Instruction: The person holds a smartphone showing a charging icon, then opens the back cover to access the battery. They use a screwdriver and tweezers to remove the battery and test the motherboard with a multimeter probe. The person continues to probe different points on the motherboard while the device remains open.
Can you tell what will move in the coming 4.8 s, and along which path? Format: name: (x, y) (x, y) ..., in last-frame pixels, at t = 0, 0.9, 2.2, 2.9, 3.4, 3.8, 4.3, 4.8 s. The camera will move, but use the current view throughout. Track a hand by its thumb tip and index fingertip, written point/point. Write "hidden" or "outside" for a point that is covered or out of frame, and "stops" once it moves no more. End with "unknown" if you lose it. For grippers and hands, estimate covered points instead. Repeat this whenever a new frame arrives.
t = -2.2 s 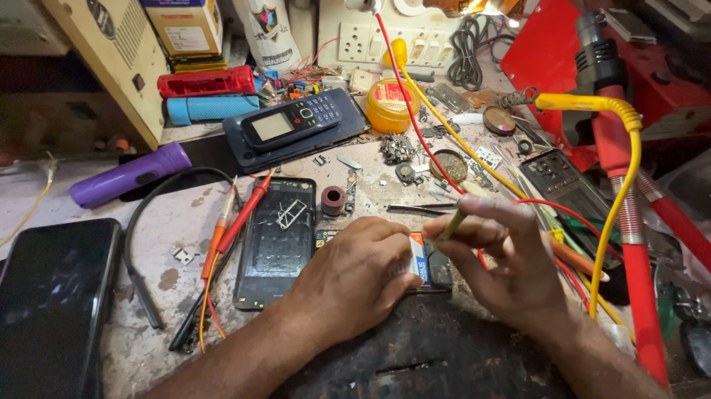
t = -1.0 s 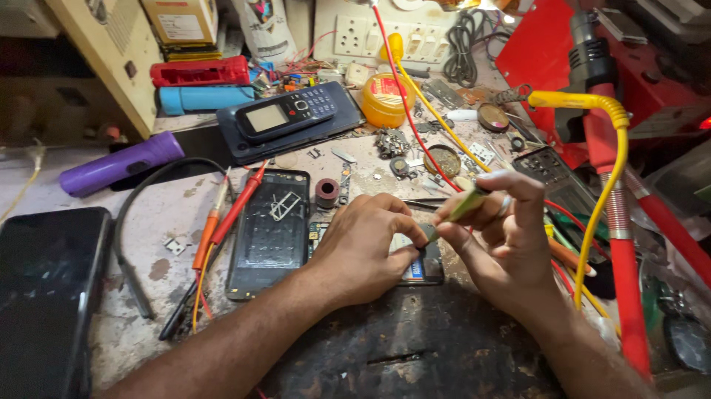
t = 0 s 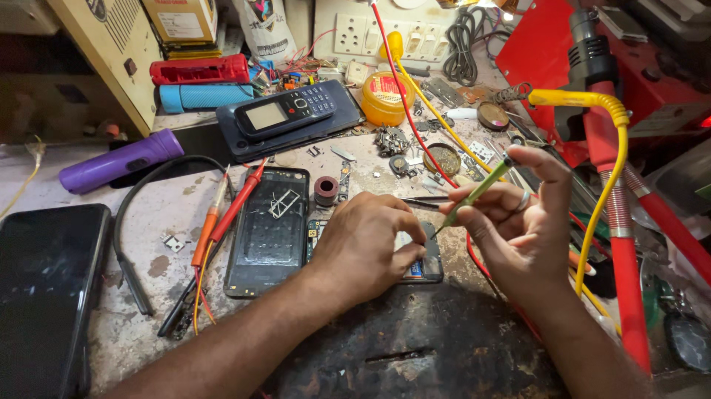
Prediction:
green precision screwdriver: (473, 196) (474, 201) (463, 244) (460, 257) (462, 253) (463, 250) (519, 219) (495, 218)
opened smartphone with battery exposed: (400, 249) (394, 253) (397, 255) (395, 256) (395, 255) (376, 251) (364, 245) (395, 254)
left hand: (419, 254)/(421, 244) (395, 209)/(397, 214) (413, 288)/(427, 263) (413, 288)/(429, 273) (413, 289)/(428, 274) (425, 291)/(429, 274) (421, 289)/(425, 275) (403, 211)/(399, 216)
right hand: (463, 211)/(510, 155) (460, 222)/(501, 159) (437, 277)/(479, 227) (452, 274)/(497, 230) (449, 274)/(499, 225) (449, 284)/(495, 228) (504, 232)/(574, 185) (480, 231)/(545, 186)

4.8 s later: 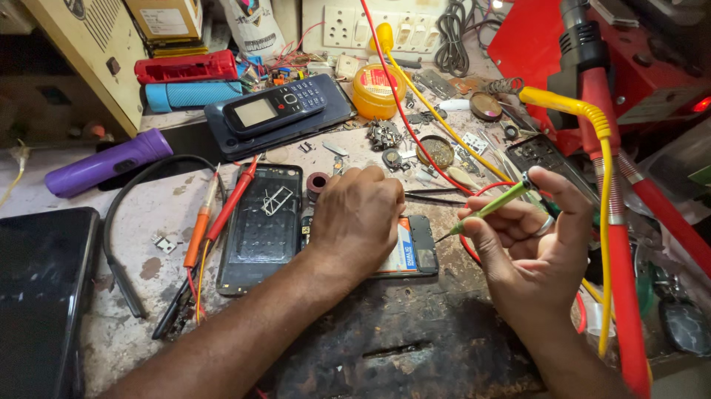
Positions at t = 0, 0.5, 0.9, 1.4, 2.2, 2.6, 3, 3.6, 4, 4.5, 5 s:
green precision screwdriver: (487, 208) (477, 214) (471, 225) (472, 217) (461, 213) (467, 216) (468, 215) (474, 214) (526, 199) (530, 194) (443, 262)
opened smartphone with battery exposed: (389, 247) (389, 247) (389, 248) (388, 247) (391, 247) (371, 247) (370, 247) (369, 246) (337, 242) (320, 232) (320, 235)
left hand: (395, 204)/(391, 209) (412, 238)/(408, 231) (418, 293)/(408, 247) (416, 295)/(407, 251) (424, 290)/(414, 247) (426, 269)/(420, 257) (423, 262)/(421, 255) (422, 261)/(433, 245) (432, 244)/(432, 246) (442, 248)/(438, 241) (428, 248)/(435, 228)
right hand: (472, 221)/(536, 174) (459, 230)/(515, 176) (453, 245)/(504, 188) (456, 236)/(508, 185) (442, 243)/(481, 186) (456, 230)/(495, 185) (452, 233)/(499, 181) (465, 228)/(511, 176) (508, 210)/(586, 170) (518, 204)/(595, 169) (478, 212)/(474, 197)

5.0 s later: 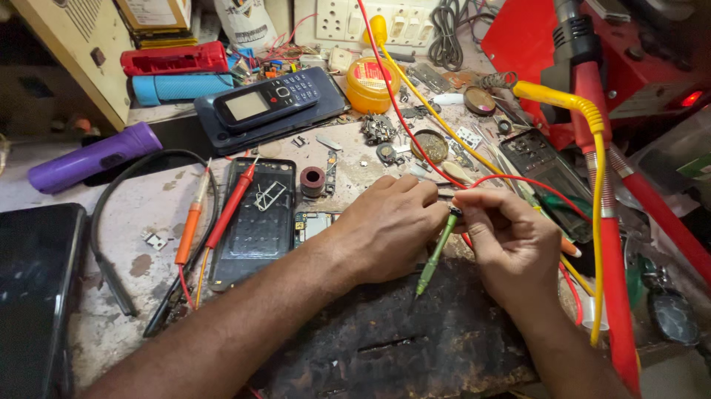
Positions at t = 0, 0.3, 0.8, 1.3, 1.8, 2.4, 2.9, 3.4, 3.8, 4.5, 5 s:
green precision screwdriver: (437, 255) (433, 256) (445, 192) (465, 205) (461, 209) (514, 191) (474, 202) (464, 203) (451, 199) (459, 199) (460, 198)
opened smartphone with battery exposed: (314, 228) (314, 228) (314, 228) (382, 259) (379, 255) (317, 225) (371, 249) (371, 249) (371, 249) (384, 255) (385, 256)
left hand: (422, 241)/(429, 222) (438, 232)/(434, 226) (461, 185)/(442, 192) (412, 241)/(420, 231) (416, 249)/(427, 240) (421, 244)/(427, 247) (377, 181)/(382, 180) (380, 199)/(379, 204) (394, 211)/(400, 208) (416, 237)/(428, 227) (423, 237)/(428, 230)
right hand: (471, 205)/(467, 191) (466, 207)/(462, 195) (445, 234)/(467, 193) (446, 236)/(504, 161) (447, 238)/(499, 172) (499, 203)/(569, 157) (463, 216)/(518, 170) (445, 221)/(498, 172) (436, 225)/(476, 167) (456, 209)/(490, 163) (450, 217)/(499, 165)

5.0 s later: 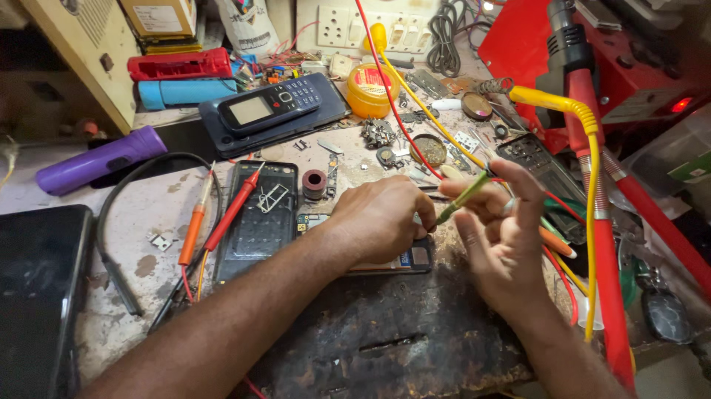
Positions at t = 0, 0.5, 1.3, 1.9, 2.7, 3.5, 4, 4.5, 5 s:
green precision screwdriver: (460, 199) (469, 192) (482, 204) (484, 196) hidden (462, 260) stops
metal tweezers: (428, 190) (428, 190) (428, 190) (428, 190) (428, 190) (428, 190) (443, 196) (442, 181) (528, 218)
opened smartphone with battery exposed: (387, 257) (389, 259) (391, 254) (391, 254) (391, 254) (391, 254) (391, 254) (402, 252) (402, 256)
left hand: (424, 238)/(429, 231) (426, 238)/(431, 232) (424, 213)/(421, 206) (422, 220)/(421, 220) (440, 227)/(430, 218) (369, 186)/(374, 182) (397, 200)/(388, 203) (417, 289)/(393, 217) (410, 290)/(401, 202)
right hand: (451, 219)/(499, 167) (453, 215)/(505, 157) (461, 213)/(498, 152) (460, 204)/(486, 161) (449, 231)/(452, 217) (464, 213)/(464, 200) (456, 199)/(455, 181) (465, 184)/(459, 163) (453, 211)/(457, 196)

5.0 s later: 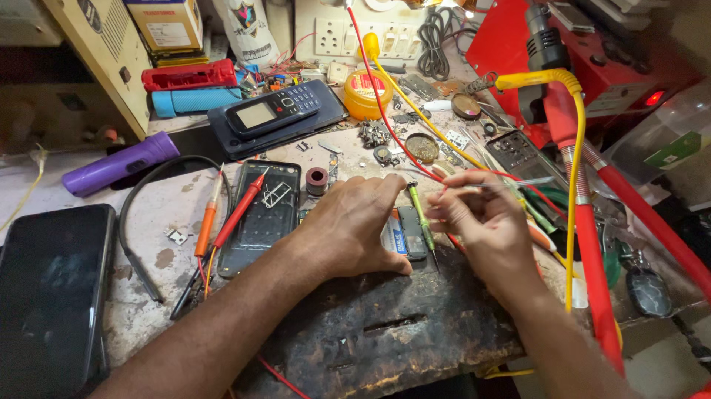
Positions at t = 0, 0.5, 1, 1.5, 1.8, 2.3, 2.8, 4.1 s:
metal tweezers: (498, 187) (510, 187) (512, 192) (512, 182) (511, 183) (531, 187) (526, 200) (534, 200)
opened smartphone with battery exposed: (394, 235) (399, 226) (408, 220) (410, 223) (408, 221) (398, 220) (392, 220) (392, 229)
small black phone speaker cover: (413, 233) (421, 224) (432, 221) (437, 226) (436, 223) (433, 221) (432, 223) (431, 231)
left hand: (406, 275)/(394, 193) (407, 266)/(407, 190) (418, 263)/(422, 186) (423, 265)/(431, 188) (425, 262)/(430, 186) (419, 262)/(429, 184) (416, 263)/(431, 185) (410, 276)/(435, 191)
right hand: (443, 200)/(447, 185) (477, 189)/(465, 181) (483, 193)/(487, 178) (495, 192)/(497, 187) (497, 195)/(499, 189) (493, 216)/(510, 185) (480, 219)/(508, 198) (483, 234)/(503, 209)

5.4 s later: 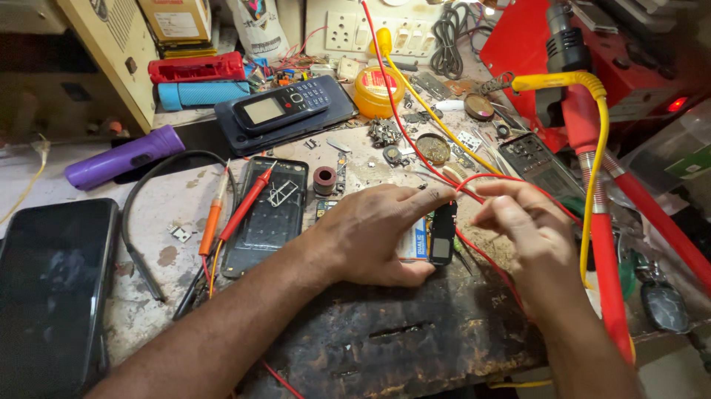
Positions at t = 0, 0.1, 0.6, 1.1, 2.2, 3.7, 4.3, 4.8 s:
metal tweezers: (502, 205) (507, 200) (548, 188) (505, 239) (518, 274) (521, 292) (513, 287) (521, 301)
opened smartphone with battery exposed: (413, 236) (410, 234) (405, 234) (404, 234) (401, 236) (394, 252) stops
small black phone speaker cover: (442, 235) (440, 231) (491, 199) (473, 233) (467, 227) stops
left hand: (426, 271)/(451, 188) (423, 267)/(449, 188) (419, 269)/(417, 173) (417, 275)/(416, 169) (415, 281)/(413, 189) (387, 299)/(418, 224) stops
right hand: (502, 202)/(481, 197) (474, 205)/(459, 202) (508, 207)/(512, 203) (498, 247)/(494, 228) (479, 265)/(505, 253) (474, 290)/(482, 281) (467, 285)/(474, 276) (471, 293)/(480, 288)

